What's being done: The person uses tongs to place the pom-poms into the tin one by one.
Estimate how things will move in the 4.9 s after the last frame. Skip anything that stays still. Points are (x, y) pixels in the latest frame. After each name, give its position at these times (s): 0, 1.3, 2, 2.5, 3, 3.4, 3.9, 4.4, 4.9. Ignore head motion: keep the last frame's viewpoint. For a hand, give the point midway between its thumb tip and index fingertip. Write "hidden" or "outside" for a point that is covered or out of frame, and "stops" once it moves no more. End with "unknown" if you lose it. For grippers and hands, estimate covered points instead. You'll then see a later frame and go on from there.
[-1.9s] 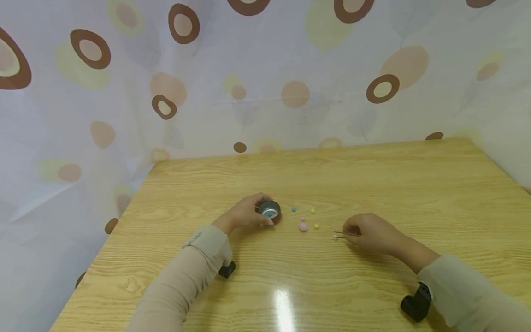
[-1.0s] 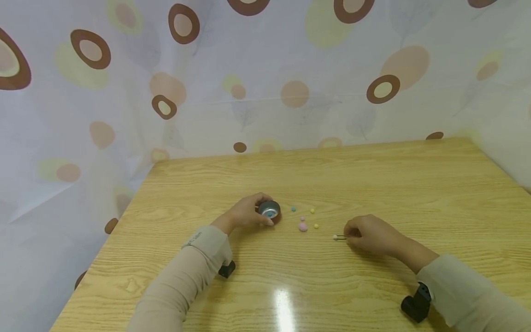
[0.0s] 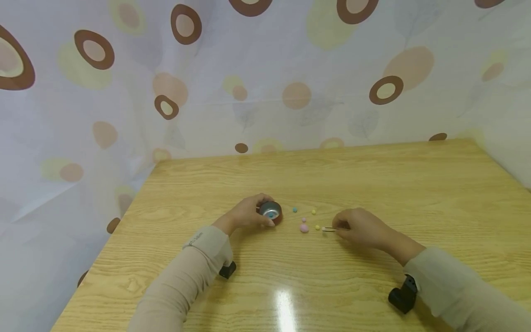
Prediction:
small metal tongs: (330, 230) (304, 212) (287, 209) (283, 209) (280, 210) (280, 211) (280, 211) (286, 215) (302, 215)
small white pom-pom: (324, 229) (297, 211) (281, 209) (276, 208) (274, 210) (274, 212) hidden hidden hidden
right hand: (338, 228) (314, 212) (297, 210) (291, 209) (289, 210) (289, 211) (289, 210) (296, 215) (309, 214)

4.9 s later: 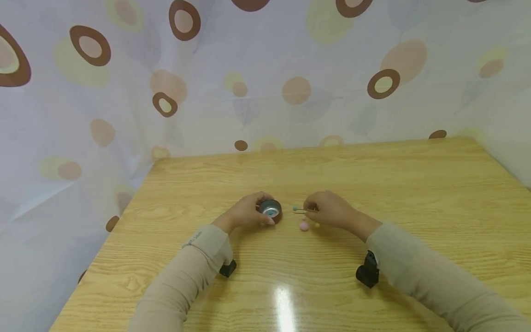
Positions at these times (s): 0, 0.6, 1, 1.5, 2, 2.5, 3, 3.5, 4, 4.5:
small metal tongs: (302, 211) (313, 217) (321, 220) (325, 225) (324, 225) (324, 226) (324, 225) (318, 219) (307, 212) (294, 206)
small yellow pom-pom: (317, 225) (317, 225) (317, 225) (317, 225) (317, 225) (317, 226) (317, 224) (312, 218) (300, 211) (287, 204)
right hand: (310, 211) (322, 217) (329, 220) (332, 224) (332, 225) (332, 226) (332, 224) (327, 218) (315, 212) (303, 206)

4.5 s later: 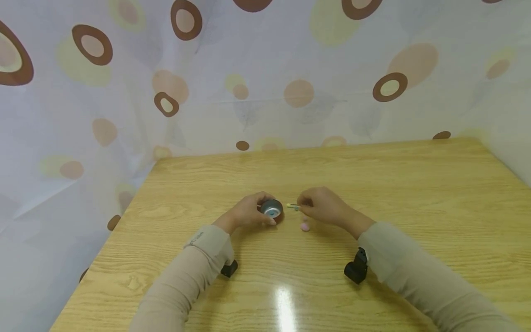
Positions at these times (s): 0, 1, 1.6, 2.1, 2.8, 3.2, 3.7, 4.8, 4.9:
small metal tongs: (295, 207) (283, 206) (282, 207) (286, 207) (300, 204) (313, 204) (322, 209) stops
small yellow pom-pom: (289, 205) (276, 205) (276, 210) stops
right hand: (304, 206) (292, 206) (292, 207) (295, 207) (310, 204) (322, 204) (330, 209) stops

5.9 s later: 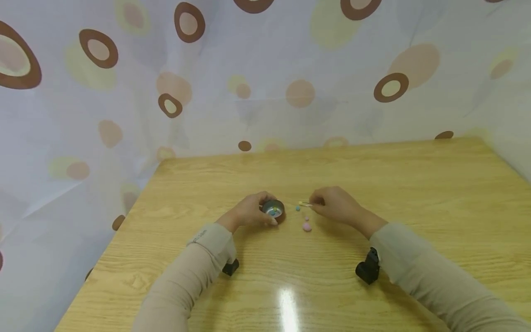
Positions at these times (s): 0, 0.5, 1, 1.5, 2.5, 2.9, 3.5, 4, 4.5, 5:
small metal tongs: (307, 205) (294, 203) (286, 209) (283, 212) (287, 212) (297, 209) (306, 213) (312, 218) stops
small yellow pom-pom: (300, 203) (287, 202) (279, 208) (277, 211) hidden hidden hidden hidden hidden hidden
right hand: (316, 205) (303, 204) (295, 209) (293, 211) (296, 212) (306, 211) (315, 213) (321, 218) stops

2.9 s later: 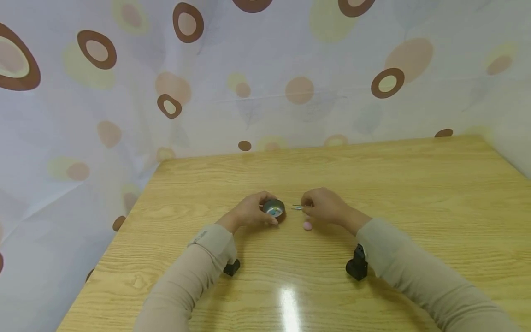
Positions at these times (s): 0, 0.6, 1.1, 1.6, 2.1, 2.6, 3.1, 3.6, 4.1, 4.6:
small metal tongs: (298, 207) (306, 210) (313, 215) (314, 217) (314, 216) (310, 211) (300, 205) (290, 206) (285, 208) (285, 210)
small pink pom-pom: (307, 219) (307, 219) (307, 219) (308, 218) (308, 216) (304, 210) (294, 204) (283, 205) (279, 207) (276, 213)
right hand: (307, 208) (316, 210) (322, 214) (322, 217) (322, 214) (319, 210) (309, 205) (299, 206) (295, 208) (295, 209)

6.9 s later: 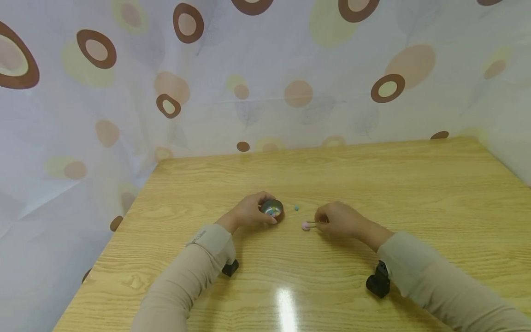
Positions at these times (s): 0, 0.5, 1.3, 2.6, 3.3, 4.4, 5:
small metal tongs: (313, 224) (313, 225) (310, 222) (287, 207) (283, 208) (285, 209) (295, 207)
large pink pom-pom: (305, 226) (305, 226) (302, 223) (280, 206) (277, 207) stops
right hand: (321, 223) (322, 223) (319, 222) (297, 208) (293, 208) (293, 210) (302, 208)

